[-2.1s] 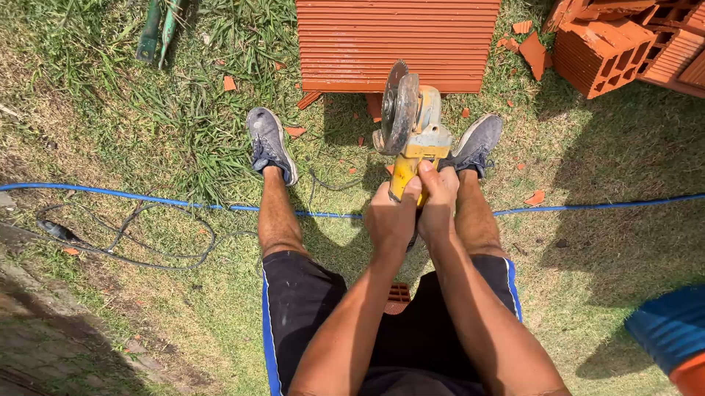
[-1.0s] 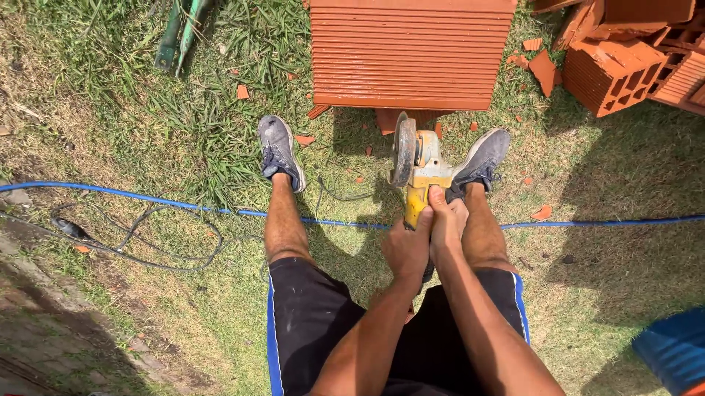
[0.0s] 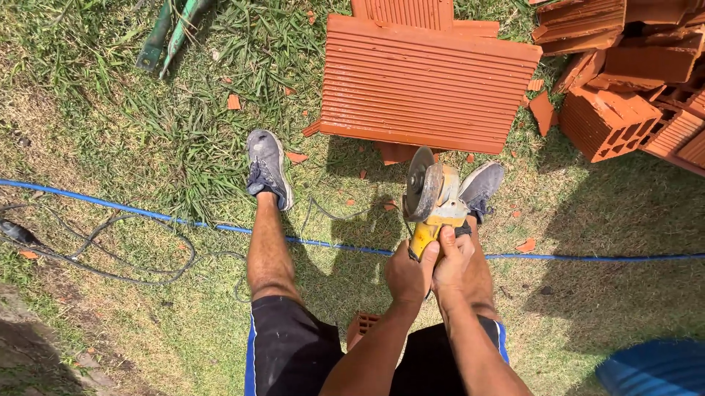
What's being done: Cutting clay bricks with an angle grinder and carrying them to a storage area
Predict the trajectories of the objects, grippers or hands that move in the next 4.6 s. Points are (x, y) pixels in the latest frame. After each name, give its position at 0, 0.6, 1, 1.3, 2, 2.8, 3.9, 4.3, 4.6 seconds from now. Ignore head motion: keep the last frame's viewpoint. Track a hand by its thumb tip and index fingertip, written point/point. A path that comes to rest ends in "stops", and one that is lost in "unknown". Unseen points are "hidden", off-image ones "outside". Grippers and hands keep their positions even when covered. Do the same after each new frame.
yellow angle grinder: (435, 215) (429, 213) (429, 213) (429, 210) (430, 203) (429, 200) (431, 186) (434, 179) (435, 173)
left hand: (435, 243)/(415, 248) (428, 243)/(413, 245) (425, 241)/(413, 245) (428, 238)/(415, 242) (429, 232)/(415, 236) (431, 228)/(418, 235) (433, 220)/(420, 233) (438, 212)/(423, 228) (438, 209)/(420, 225)
right hand: (452, 230)/(453, 246) (446, 229)/(450, 246) (446, 227)/(451, 245) (445, 225)/(450, 242) (446, 218)/(450, 238) (444, 214)/(447, 234) (446, 202)/(447, 226) (448, 192)/(451, 220) (452, 189)/(452, 218)

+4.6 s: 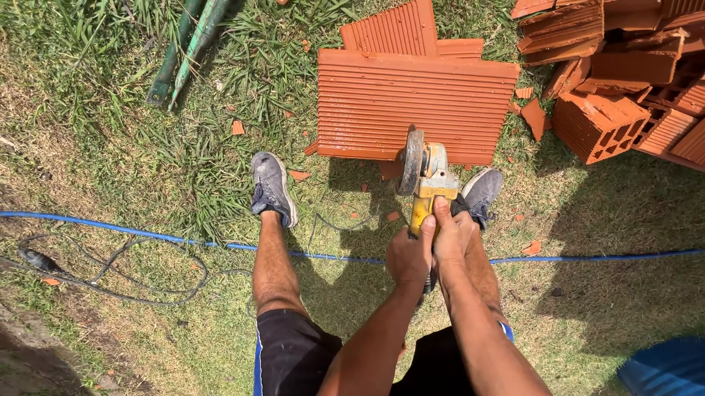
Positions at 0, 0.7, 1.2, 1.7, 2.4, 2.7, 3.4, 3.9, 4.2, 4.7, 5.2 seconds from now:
yellow angle grinder: (427, 186) (432, 169) (431, 162) (432, 156) (435, 150) (436, 147) (441, 128) (441, 120) (441, 115) (448, 90) (448, 87)
left hand: (432, 220)/(416, 236) (437, 202)/(418, 217) (440, 195)/(429, 220) (445, 190)/(427, 215) (448, 184)/(432, 211) (446, 182)/(428, 210) (453, 164)/(432, 193) (453, 154)/(435, 185) (455, 151)/(435, 183) (458, 122)/(438, 158) (461, 121)/(436, 156)
right hand: (444, 200)/(446, 227) (442, 181)/(444, 211) (444, 169)/(446, 204) (436, 166)/(440, 197) (444, 159)/(448, 189) (443, 156)/(445, 184) (446, 134)/(446, 161) (445, 125)/(447, 153) (448, 123)/(449, 151) (457, 95)/(457, 125) (461, 96)/(463, 122)

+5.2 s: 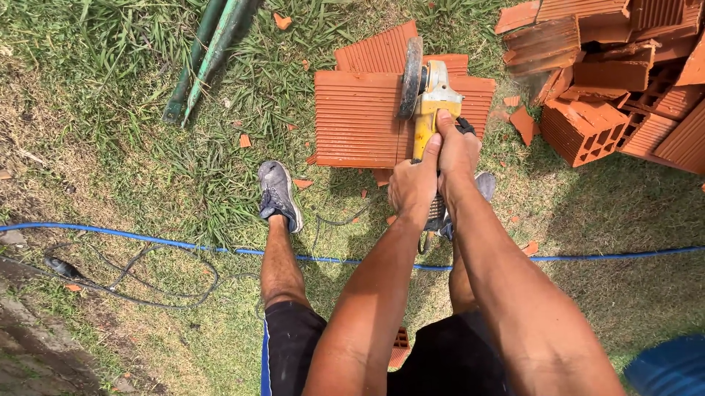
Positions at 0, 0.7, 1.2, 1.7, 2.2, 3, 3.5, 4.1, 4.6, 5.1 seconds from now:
yellow angle grinder: (430, 105) (443, 123) (437, 188) (443, 223) (489, 242) (531, 248) (534, 247) (525, 249) (533, 254) (545, 271)
large ribbed orange clay brick: (402, 120) (402, 120) (402, 120) (402, 120) (402, 124) (431, 128) (398, 105) (395, 71) (389, 89) (428, 128)
left hand: (439, 136)/(422, 165) (452, 160)/(429, 182) (434, 228)/(417, 229) (440, 272)/(419, 258) (336, 127)/(314, 116) (386, 158)/(355, 163) (317, 120)/(313, 142) (307, 55)/(285, 64) (436, 108)/(447, 15) (460, 174)/(514, 111)
right hand: (441, 112)/(447, 134) (454, 128)/(445, 143) (453, 189)/(439, 196) (459, 214)/(452, 222) (512, 245)/(499, 239) (553, 258)/(532, 248) (563, 253)/(544, 243) (549, 258)/(537, 244) (558, 266)/(537, 248) (573, 285)/(547, 264)

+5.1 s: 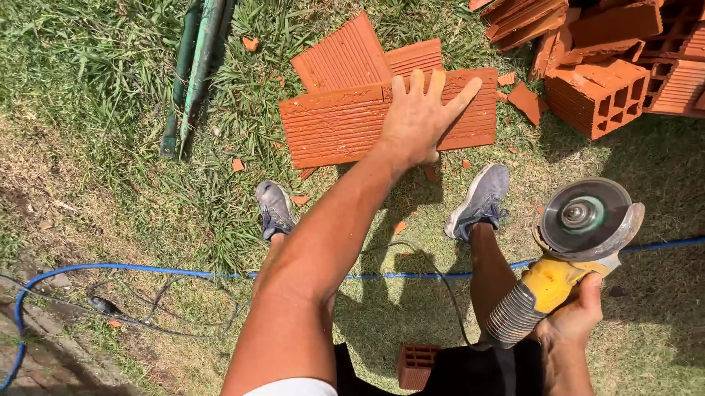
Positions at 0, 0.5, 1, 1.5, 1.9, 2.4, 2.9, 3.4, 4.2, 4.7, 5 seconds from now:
yellow angle grinder: (562, 264) (518, 240) (442, 227) (440, 218) (435, 219) (433, 216) (433, 213) (433, 212) (430, 205) (432, 198) (431, 191)
left hand: (436, 161)/(476, 79) (443, 307)/(414, 229) (448, 314)/(419, 261) (444, 301)/(417, 249) (440, 295)/(415, 264) (438, 296)/(411, 255) (436, 293)/(406, 245) (438, 295)/(407, 250) (437, 290)/(407, 240) (440, 285)/(406, 234) (438, 284)/(408, 232)
right hand: (599, 277)/(565, 255) (554, 236)/(538, 230) (473, 228)/(475, 235) (467, 222)/(465, 229) (460, 227)/(459, 236) (456, 224)/(458, 232) (459, 222)/(459, 231) (462, 221)/(461, 230) (457, 214)/(459, 225) (456, 208)/(459, 218) (457, 199)/(461, 212)

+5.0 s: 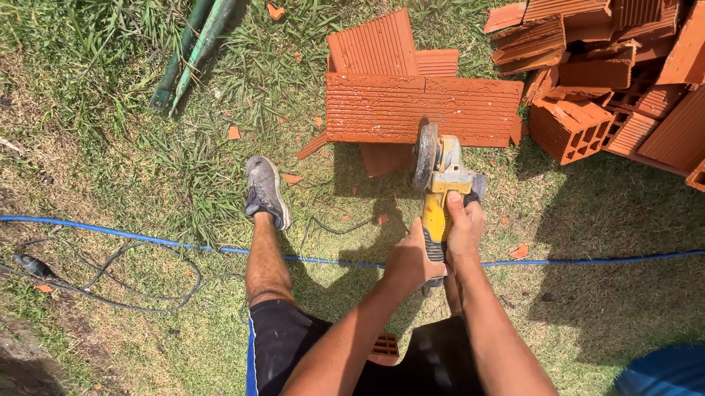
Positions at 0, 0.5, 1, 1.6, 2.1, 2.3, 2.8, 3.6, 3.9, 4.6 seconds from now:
yellow angle grinder: (441, 187) (444, 180) (448, 172) (452, 162) (451, 156) (451, 155) (450, 166) (433, 234) (451, 250) (478, 262)
large ribbed orange clay brick: (423, 110) (423, 110) (423, 110) (423, 110) (423, 110) (423, 110) (423, 110) (423, 110) (423, 110) (413, 147)
left hand: (446, 268)/(419, 221) (450, 262)/(424, 219) (457, 257)/(430, 214) (462, 249)/(431, 204) (462, 246)/(434, 203) (464, 247)/(435, 203) (461, 258)/(435, 216) (402, 296)/(396, 265) (393, 174)/(434, 94) (402, 194)/(450, 134)
right hand: (459, 197)/(458, 210) (458, 185)/(458, 203) (464, 174)/(465, 194) (467, 157)/(465, 178) (465, 148)/(461, 168) (463, 147)/(460, 167) (464, 160)/(462, 177) (446, 229)/(444, 245) (465, 248)/(457, 257) (502, 264)/(485, 259)

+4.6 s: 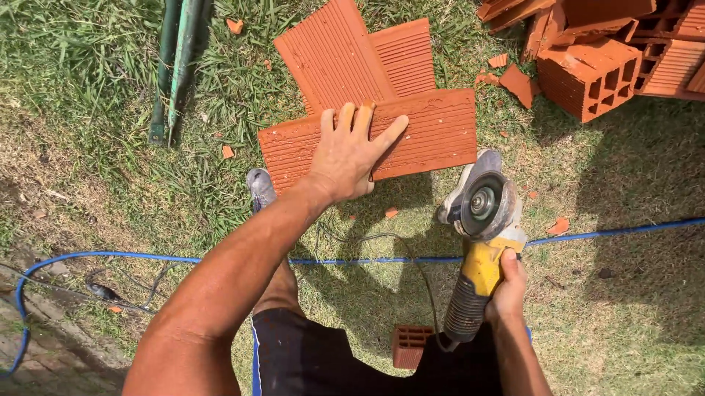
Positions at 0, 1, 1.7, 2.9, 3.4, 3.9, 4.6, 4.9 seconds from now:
yellow angle grinder: (483, 251) (478, 239) (470, 242) (464, 203) (442, 178) (428, 177) (422, 177) (421, 177)
large ribbed orange clay brick: (370, 140) (352, 95) (358, 99) (356, 73) hidden hidden (369, 67) (364, 69)
left hand: (371, 191)/(405, 119) (366, 95)/(318, 24) (296, 142)/(270, 132) (259, 73)/(264, 96) unknown
right hand: (508, 251)/(492, 246) (505, 243)/(495, 228) (496, 244)/(487, 232) (484, 202)/(480, 210) (463, 174)/(464, 182) (444, 170)/(448, 181) (435, 171)/(446, 185) (433, 172)/(443, 184)

